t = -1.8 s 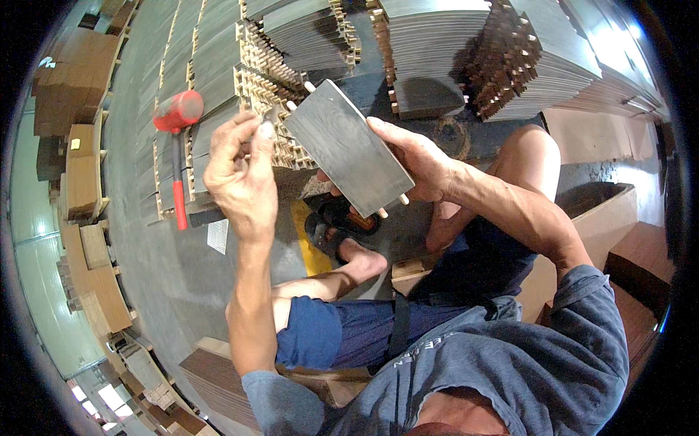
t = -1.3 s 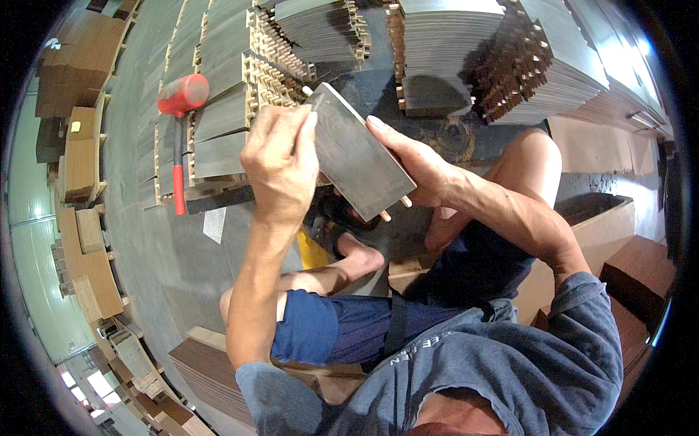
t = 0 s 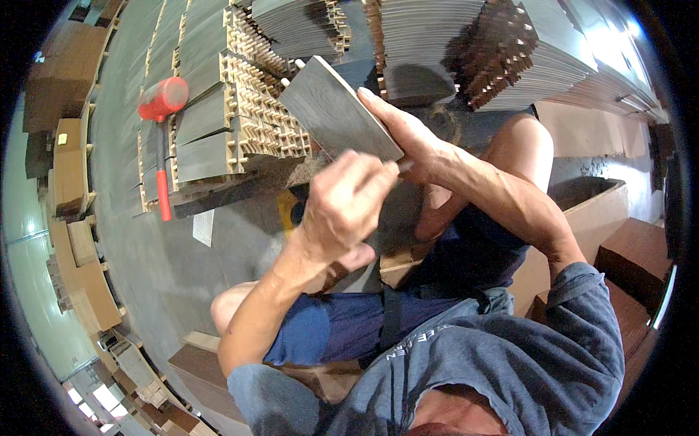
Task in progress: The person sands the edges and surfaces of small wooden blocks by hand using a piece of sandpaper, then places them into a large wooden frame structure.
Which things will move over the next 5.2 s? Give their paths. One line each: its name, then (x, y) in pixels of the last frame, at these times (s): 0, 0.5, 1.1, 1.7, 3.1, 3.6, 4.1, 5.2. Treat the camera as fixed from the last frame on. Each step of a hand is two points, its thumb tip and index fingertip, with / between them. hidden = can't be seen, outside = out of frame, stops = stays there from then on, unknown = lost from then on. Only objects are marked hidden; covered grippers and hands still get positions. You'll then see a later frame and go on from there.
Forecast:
small metal scraper blade: (403, 166) (349, 161) (285, 157) (277, 132) (338, 161) (271, 167) (240, 156) (264, 110)
grey wooden board with dowels: (339, 114) (340, 111) (341, 143) (324, 128) (327, 134) (328, 152) (339, 129) (396, 100)
left hand: (382, 179)/(392, 166) (367, 160)/(362, 147) (274, 140)/(273, 132) (270, 140)/(268, 131) (328, 170)/(328, 163) (263, 150)/(260, 140) (226, 140)/(221, 133) (259, 128)/(257, 122)
right hand: (364, 88)/(327, 125) (366, 87)/(333, 119) (355, 107)/(325, 143) (345, 141)/(330, 115) (352, 138)/(331, 116) (345, 158)/(321, 109) (373, 85)/(311, 125) (422, 133)/(404, 84)

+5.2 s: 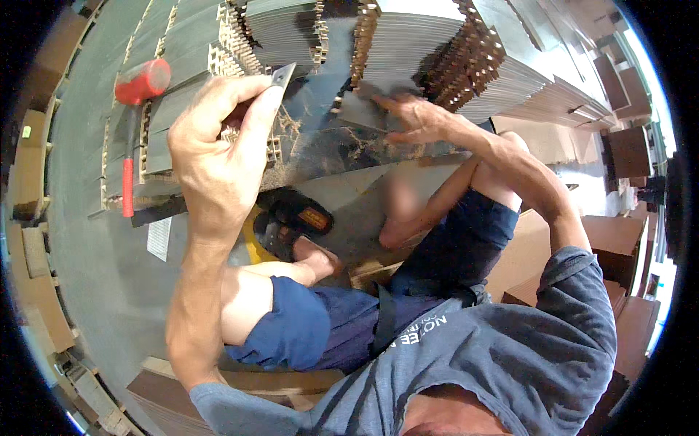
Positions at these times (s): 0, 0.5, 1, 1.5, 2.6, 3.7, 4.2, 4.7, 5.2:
small metal scraper blade: (281, 78) (267, 94) (284, 103) hidden hidden (201, 69) (223, 52) (284, 65) (321, 93)
grey wooden board with dowels: (369, 109) (385, 94) stops
grey wooden board with dowels: hidden hidden hidden hidden hidden (284, 81) (292, 87) (290, 70) (294, 66)
left hand: (271, 96)/(271, 89) (257, 108)/(255, 105) (270, 111)/(269, 108) (369, 209)/(360, 181) (354, 199)/(355, 174) (201, 84)/(198, 70) (221, 70)/(217, 55) (270, 84)/(277, 63) (301, 110)/(312, 92)
right hand: (392, 140)/(377, 95) (406, 111)/(389, 77) (398, 115)/(381, 90) (307, 46)/(285, 28) (293, 15)/outside (330, 44)/(280, 90) (320, 52)/(278, 98) (320, 42)/(304, 87) (330, 38)/(305, 82)

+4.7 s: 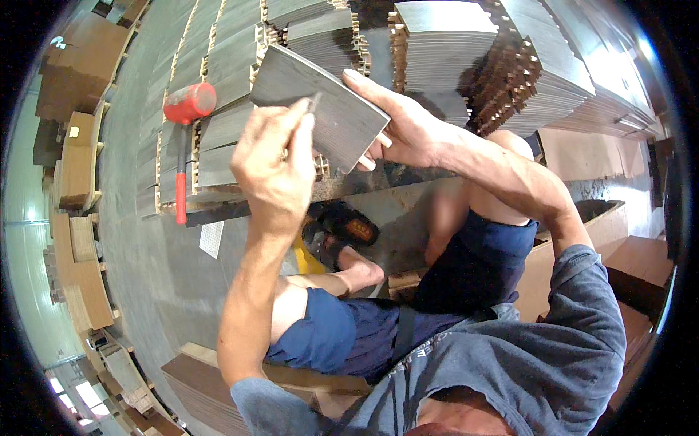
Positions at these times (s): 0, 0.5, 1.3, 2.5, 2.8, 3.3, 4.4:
small metal scraper blade: (315, 102) (351, 128) hidden (269, 141) (239, 108) (334, 120) (408, 189)
grey wooden board with dowels: (321, 106) (326, 100) (320, 105) (336, 129) (331, 131) (331, 132) (327, 106)
left hand: (303, 121)/(307, 102) (334, 144)/(342, 128) (363, 158)/(372, 142) (250, 118)/(241, 104) (238, 119)/(233, 109) (320, 133)/(323, 121) (392, 197)/(398, 189)
right hand: (348, 76)/(335, 122) (358, 70)/(338, 116) (353, 78)/(332, 113) (355, 82)/(305, 132) (353, 86)/(307, 125) (345, 96)/(314, 139) (352, 74)/(327, 106)

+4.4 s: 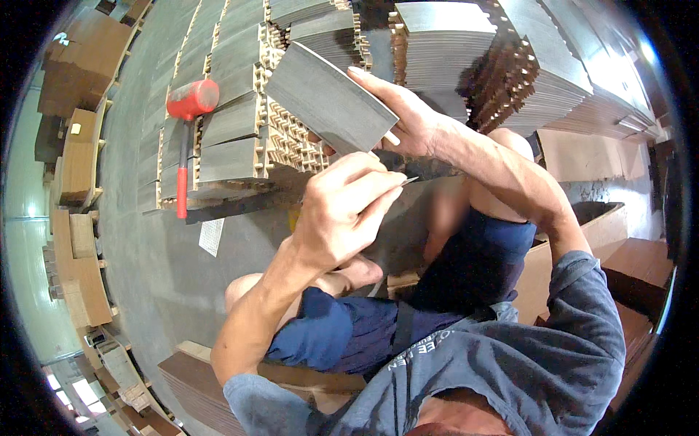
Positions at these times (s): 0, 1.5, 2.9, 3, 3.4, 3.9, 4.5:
small metal scraper blade: (408, 181) (267, 145) (378, 147) (337, 130) (303, 137) (309, 131) (310, 125)
grey wooden board with dowels: (331, 100) (356, 100) (339, 113) (356, 126) (443, 110) (433, 101) (444, 98)
left hand: (393, 189)/(399, 181) (245, 124)/(247, 117) (361, 158)/(366, 149) (327, 143)/(328, 133) (293, 152)/(293, 143) (300, 143)/(297, 138) (301, 139)/(302, 138)
right hand: (356, 69)/(331, 100) (388, 58)/(316, 114) (362, 91)/(337, 123) (365, 130)/(345, 132) (458, 135)/(450, 93) (449, 120)/(435, 93) (428, 127)/(416, 107)

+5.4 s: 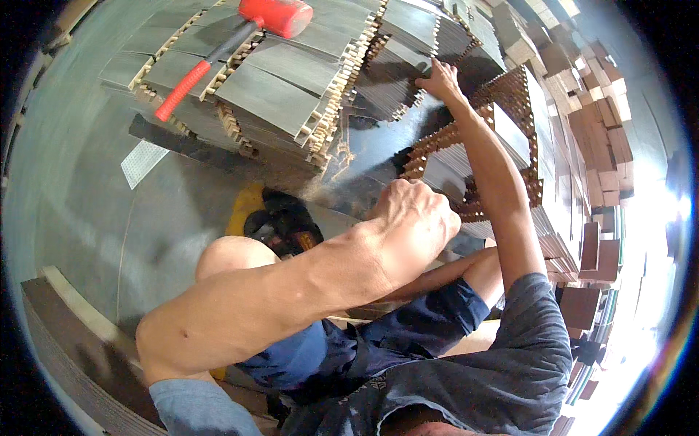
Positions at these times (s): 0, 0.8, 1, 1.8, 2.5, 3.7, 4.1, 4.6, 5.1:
small metal scraper blade: hidden hidden hidden (445, 87) (466, 144) (363, 100) (382, 114) (371, 112) (375, 108)
grey wooden board with dowels: (408, 57) (415, 58) (445, 81) (433, 134) (482, 130) (425, 113) (432, 123) (427, 181) (441, 177)
left hand: (417, 246)/(420, 234) (432, 204)/(428, 201) (432, 154)/(434, 150) (432, 96)/(444, 81) (448, 146)/(467, 137) (362, 74)/(365, 54) (382, 87)/(385, 68) (376, 86)/(380, 73) (382, 88)/(385, 76)
right hand: (414, 84)/(433, 56) (439, 67)/(411, 76) (484, 97)/(438, 91) (471, 137)/(435, 137) (513, 153)/(495, 148) (479, 139)/(457, 122) (433, 176)/(474, 120) (435, 210)/(443, 174) (443, 198)/(455, 165)

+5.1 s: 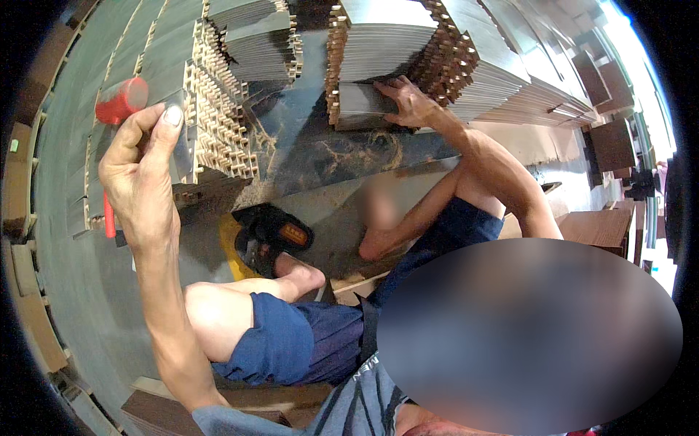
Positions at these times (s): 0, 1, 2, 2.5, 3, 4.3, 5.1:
small metal scraper blade: (179, 136) (178, 152) (200, 106) hidden hidden (189, 124) (175, 99)
grey wooden board with dowels: hidden hidden (255, 30) (255, 30) (255, 30) (212, 84) (247, 75)
left hand: (166, 121)/(166, 108) (166, 131)/(164, 118) (195, 113)/(194, 107) (291, 172)/(291, 172) (291, 192)/(290, 183) (180, 109)/(177, 106) (163, 90)/(158, 84)
right hand: (384, 117)/(373, 78) (418, 42)/(413, 15) (351, 130)/(342, 120) (279, 55)/(273, 30) (276, 47)/(276, 14) (240, 127)/(248, 56) (289, 40)/(243, 77)

